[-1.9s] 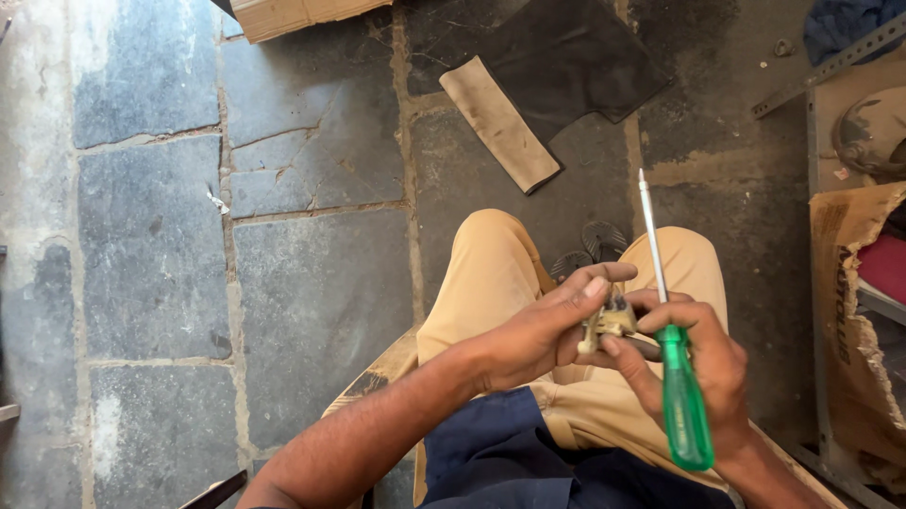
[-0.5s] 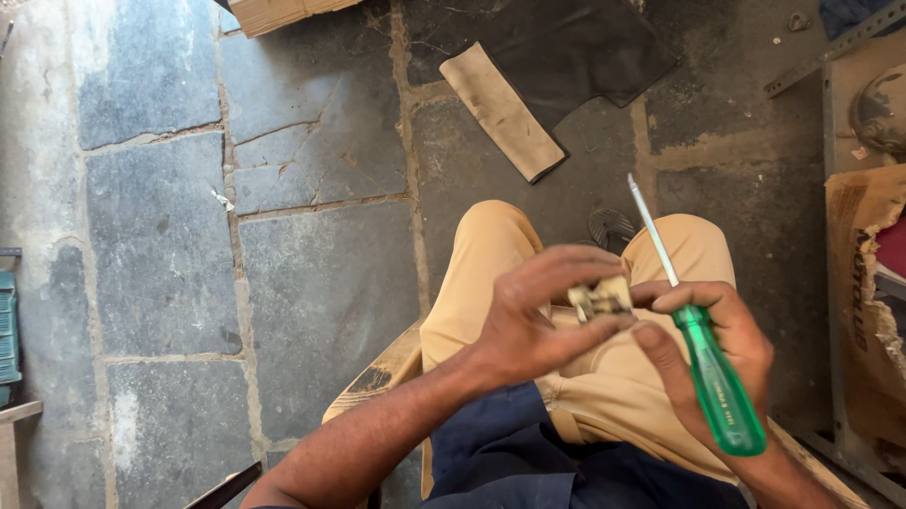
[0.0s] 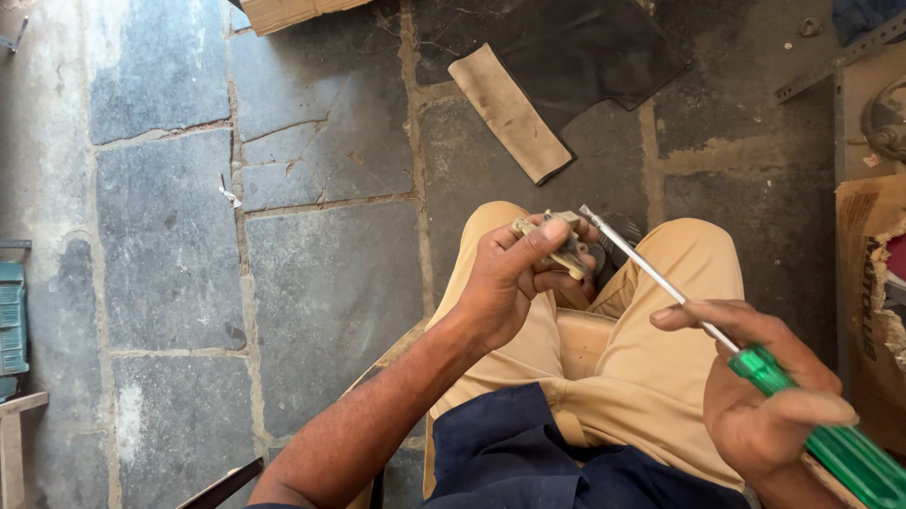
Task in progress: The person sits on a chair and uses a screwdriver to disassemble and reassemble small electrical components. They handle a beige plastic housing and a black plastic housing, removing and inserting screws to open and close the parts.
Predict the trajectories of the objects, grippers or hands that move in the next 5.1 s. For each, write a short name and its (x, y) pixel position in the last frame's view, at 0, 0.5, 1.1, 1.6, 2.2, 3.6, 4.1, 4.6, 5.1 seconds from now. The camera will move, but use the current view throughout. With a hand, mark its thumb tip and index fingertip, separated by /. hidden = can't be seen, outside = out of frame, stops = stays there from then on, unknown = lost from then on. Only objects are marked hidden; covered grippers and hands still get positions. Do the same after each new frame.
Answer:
green-handled screwdriver: (742, 356) (736, 376) (697, 376) (693, 375) (676, 385) (720, 364) (706, 372) (695, 376) (675, 386)
beige plastic electrical component: (561, 246) (538, 225) (542, 231) (538, 233) (533, 234) (534, 235) (537, 238) (540, 245) (527, 249)
left hand: (554, 225)/(580, 229) (510, 201)/(561, 207) (513, 204)/(568, 205) (515, 204)/(562, 217) (518, 196)/(560, 217) (515, 189)/(571, 219) (528, 205)/(582, 222) (530, 220)/(576, 226) (517, 219)/(562, 232)
right hand: (828, 399)/(696, 313) (823, 428)/(696, 329) (729, 420)/(657, 325) (692, 384)/(654, 324) (664, 398)/(640, 328) (708, 366)/(691, 314) (698, 374)/(675, 317) (684, 382)/(659, 320) (653, 405)/(640, 330)

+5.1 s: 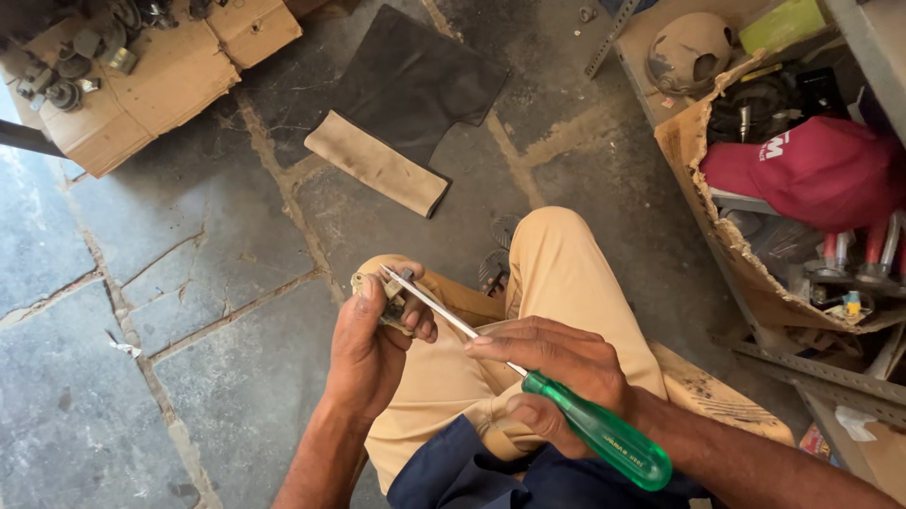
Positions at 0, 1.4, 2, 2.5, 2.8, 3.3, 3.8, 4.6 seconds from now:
green-handled screwdriver: (527, 376) (512, 394) (513, 396) (508, 396) (508, 396) (508, 401) (505, 398) (498, 400)
left hand: (364, 279)/(417, 271) (364, 276)/(396, 254) (365, 279)/(384, 257) (363, 282)/(383, 260) (360, 283)/(383, 258) stops
right hand: (511, 403)/(488, 338) (487, 429)/(481, 352) (485, 432)/(482, 355) (482, 437)/(478, 357) (483, 436)/(479, 357) (480, 439)/(479, 361) (477, 435)/(477, 363) (472, 436)/(474, 364)

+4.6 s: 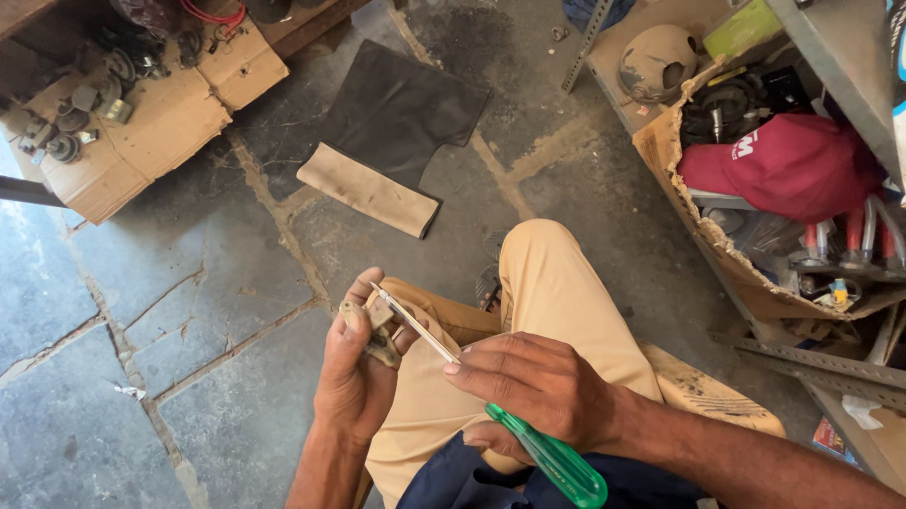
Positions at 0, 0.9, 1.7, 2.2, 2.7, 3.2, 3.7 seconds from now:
green-handled screwdriver: (486, 404) (483, 378) (480, 369) (487, 361) (490, 362) (495, 354) outside
beige plastic electrical component: (375, 329) (405, 342) (439, 367) (450, 359) (451, 362) (458, 355) outside
left hand: (357, 313)/(377, 275) (410, 350)/(417, 301) (453, 392)/(454, 299) (442, 374)/(465, 306) (448, 381)/(468, 316) (435, 379)/(461, 311) (446, 364)/(475, 307)
right hand: (463, 441)/(459, 371) (461, 419)/(456, 352) (458, 404)/(454, 354) (461, 399)/(467, 356) (464, 401)/(471, 363) (473, 388)/(489, 351) outside

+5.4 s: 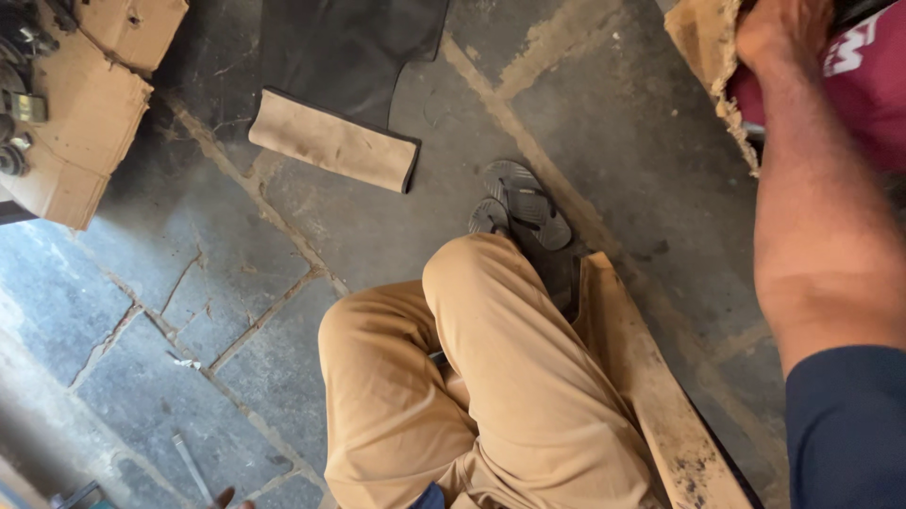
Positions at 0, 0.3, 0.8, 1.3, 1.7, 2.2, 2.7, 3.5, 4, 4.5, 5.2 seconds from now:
green-handled screwdriver: (215, 505) outside outside outside outside outside outside outside outside outside outside
left hand: (226, 469)/(239, 487) (193, 498)/outside outside outside outside outside outside outside outside/(163, 503) outside outside
right hand: (741, 0)/outside outside outside outside outside outside outside outside outside outside outside

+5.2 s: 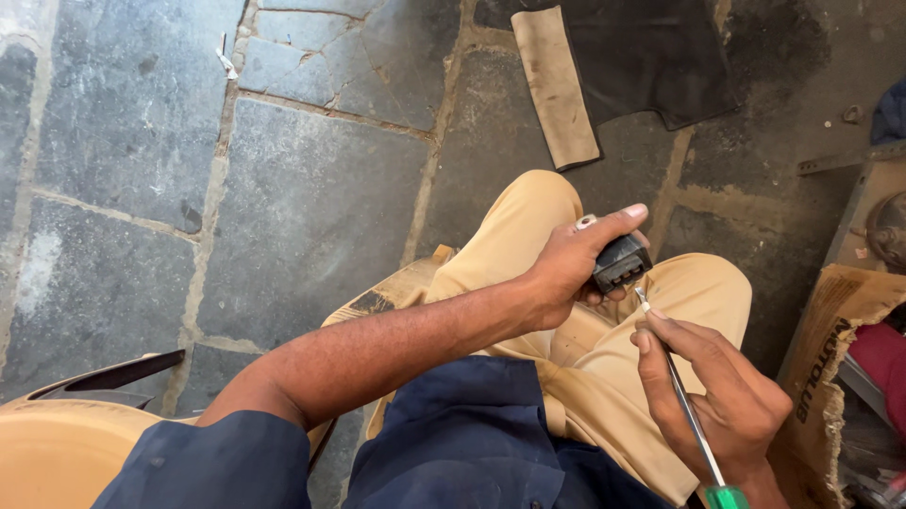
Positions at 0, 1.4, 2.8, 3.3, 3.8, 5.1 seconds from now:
green-handled screwdriver: (712, 467) (709, 479) (741, 475) (761, 482) (823, 480) (682, 311)
black plastic relay housing: (619, 262) (626, 275) (628, 284) (631, 285) (616, 253) (594, 285)
left hand: (639, 212)/(637, 251) (645, 224)/(641, 265) (635, 208)/(645, 296) (659, 229)/(639, 291) (615, 174)/(637, 255) (612, 240)/(631, 247)
right hand: (643, 333)/(655, 309) (628, 345)/(636, 329) (671, 329)/(687, 316) (671, 335)/(684, 321) (711, 344)/(695, 340) (670, 335)/(663, 339)

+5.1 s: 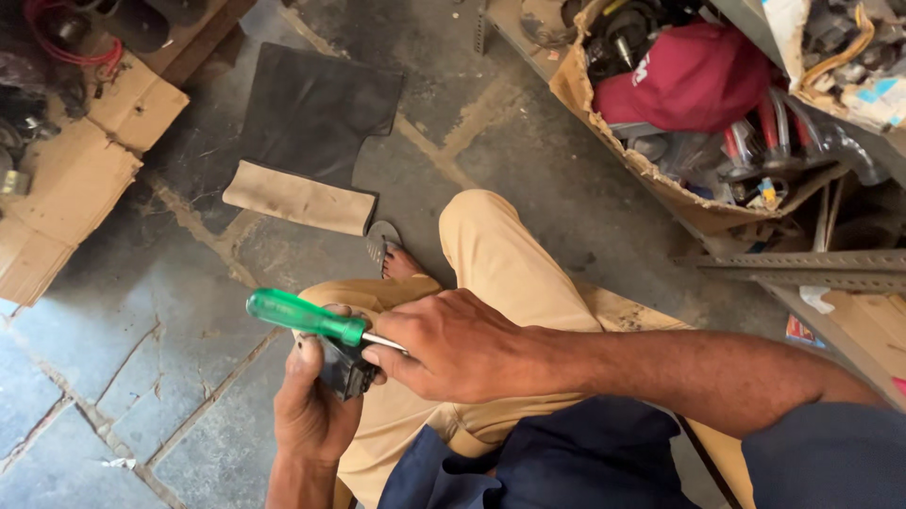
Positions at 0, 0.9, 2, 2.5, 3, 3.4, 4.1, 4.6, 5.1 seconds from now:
green-handled screwdriver: (368, 336) (360, 340) (324, 303) (324, 298) (324, 289) (352, 243) (355, 276) (369, 270) (369, 266)
black plastic relay housing: (344, 368) (330, 377) (314, 351) (458, 243) hidden hidden hidden hidden hidden
left hand: (303, 345)/(340, 314) (295, 332)/(335, 321) (265, 324)/(317, 312) (453, 258)/(447, 222) (489, 168)/(520, 158) (333, 253)/(362, 200) (338, 259)/(348, 246) (345, 253)/(367, 238) (347, 250)/(370, 236)
right hand: (373, 363)/(390, 357) (397, 353)/(386, 330) (353, 364)/(352, 319) (340, 423)/(301, 378) (412, 349)/(378, 304) (411, 273)/(405, 234) (734, 198)/(748, 166) (762, 199)/(762, 201) (846, 225)/(854, 211)

